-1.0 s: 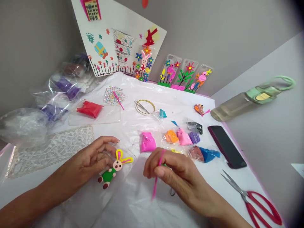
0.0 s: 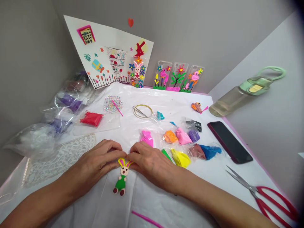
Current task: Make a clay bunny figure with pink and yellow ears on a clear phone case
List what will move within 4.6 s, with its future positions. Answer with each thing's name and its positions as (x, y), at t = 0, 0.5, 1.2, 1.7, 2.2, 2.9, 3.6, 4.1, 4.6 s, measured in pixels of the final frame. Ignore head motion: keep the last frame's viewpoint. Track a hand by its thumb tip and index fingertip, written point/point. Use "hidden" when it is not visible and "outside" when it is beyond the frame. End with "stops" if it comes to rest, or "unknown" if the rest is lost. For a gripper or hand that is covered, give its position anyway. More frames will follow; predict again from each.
clear phone case with clay bunny: (120, 187) (118, 190) (117, 193) stops
left hand: (120, 162)/(127, 160) (121, 164)/(124, 164) (121, 168)/(126, 167) (118, 164)/(121, 168) (115, 162)/(118, 164) (115, 160)/(116, 164) (117, 161)/(120, 163) (118, 164)/(121, 166) (119, 166)/(123, 169)
right hand: (128, 166)/(127, 165) (127, 168)/(127, 167) (125, 171)/(125, 167) stops

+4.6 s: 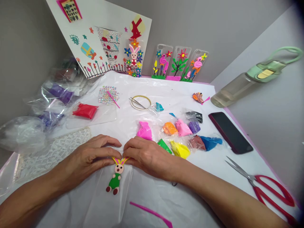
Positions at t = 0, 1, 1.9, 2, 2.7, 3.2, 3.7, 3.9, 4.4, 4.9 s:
clear phone case with clay bunny: (113, 186) (114, 185) (112, 184) (112, 184) (111, 184) (111, 185) (112, 184) (112, 185) (109, 188) (104, 188)
left hand: (116, 159)/(120, 162) (114, 159)/(113, 157) (114, 157)/(111, 158) (114, 157)/(111, 158) (115, 158)/(111, 159) (114, 157)/(111, 159) (115, 157)/(111, 159) (115, 159)/(115, 151) (103, 167)/(107, 151) (104, 169)/(105, 168)
right hand: (122, 164)/(123, 161) (128, 160)/(128, 161) (129, 158)/(129, 162) (129, 158)/(130, 162) (129, 158)/(127, 162) (130, 158)/(128, 162) (131, 157)/(129, 162) (131, 157)/(129, 162) (132, 168)/(130, 158) (129, 177)/(129, 155)

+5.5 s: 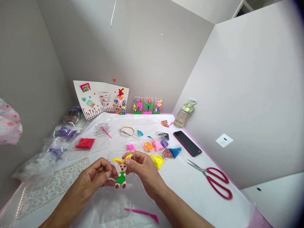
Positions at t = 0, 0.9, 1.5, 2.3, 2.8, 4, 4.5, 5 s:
clear phone case with clay bunny: (121, 182) (116, 190) (116, 190) (116, 189) (116, 190) (117, 193) stops
left hand: (112, 167)/(112, 175) (118, 166)/(116, 174) (116, 164)/(115, 172) (113, 163)/(115, 172) (114, 164)/(114, 173) (109, 172)/(113, 167) (111, 175)/(117, 170) (112, 176)/(117, 172)
right hand: (122, 161)/(122, 164) (118, 167)/(117, 174) (118, 166)/(118, 173) (117, 168)/(118, 172) (118, 167)/(118, 172) (119, 167)/(118, 174) stops

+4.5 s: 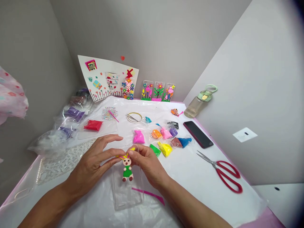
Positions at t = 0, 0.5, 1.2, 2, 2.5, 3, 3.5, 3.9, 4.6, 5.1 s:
left hand: (120, 158)/(126, 154) (120, 159)/(125, 155) (117, 155)/(120, 152) (119, 152)/(121, 152) (119, 150)/(121, 150) (120, 152)/(122, 152) (120, 155)/(123, 154) stops
right hand: (128, 151)/(128, 159) (128, 151)/(128, 158) (129, 150)/(129, 157) (131, 148)/(130, 155) (137, 150)/(132, 143) (136, 152)/(131, 151) (135, 156)/(130, 157) (135, 158)/(130, 159) (130, 158)/(131, 144) (131, 157)/(131, 146)

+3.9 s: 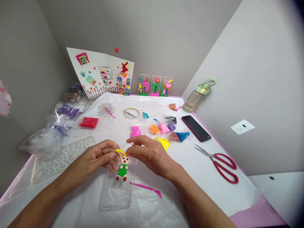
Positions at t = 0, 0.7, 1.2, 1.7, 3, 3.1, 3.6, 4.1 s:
right hand: (132, 154)/(126, 155) (126, 154)/(127, 140) (126, 152)/(127, 142) (128, 148)/(128, 141) (137, 145)/(129, 144) (138, 146)/(129, 144) (134, 148)/(131, 147) (134, 148)/(131, 147)

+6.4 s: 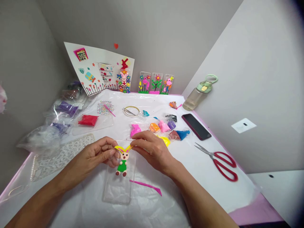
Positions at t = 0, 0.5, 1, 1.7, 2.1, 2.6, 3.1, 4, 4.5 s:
clear phone case with clay bunny: (121, 172) (121, 172) (121, 171) (120, 173) (121, 173) (120, 169) (121, 158) (107, 165) (107, 167)
left hand: (117, 149)/(119, 149) (117, 149)/(119, 150) (115, 148)/(117, 149) (117, 150)/(119, 152) (117, 150)/(119, 151) (115, 146)/(117, 147) (111, 140)/(113, 139) (113, 147)/(117, 142) (112, 147)/(116, 146)
right hand: (134, 146)/(131, 148) (133, 147)/(130, 147) (134, 146)/(132, 145) (131, 150)/(127, 150) (132, 149)/(129, 150) (134, 144)/(132, 142) (129, 146)/(127, 147) (113, 161)/(114, 160) (112, 165)/(113, 163)

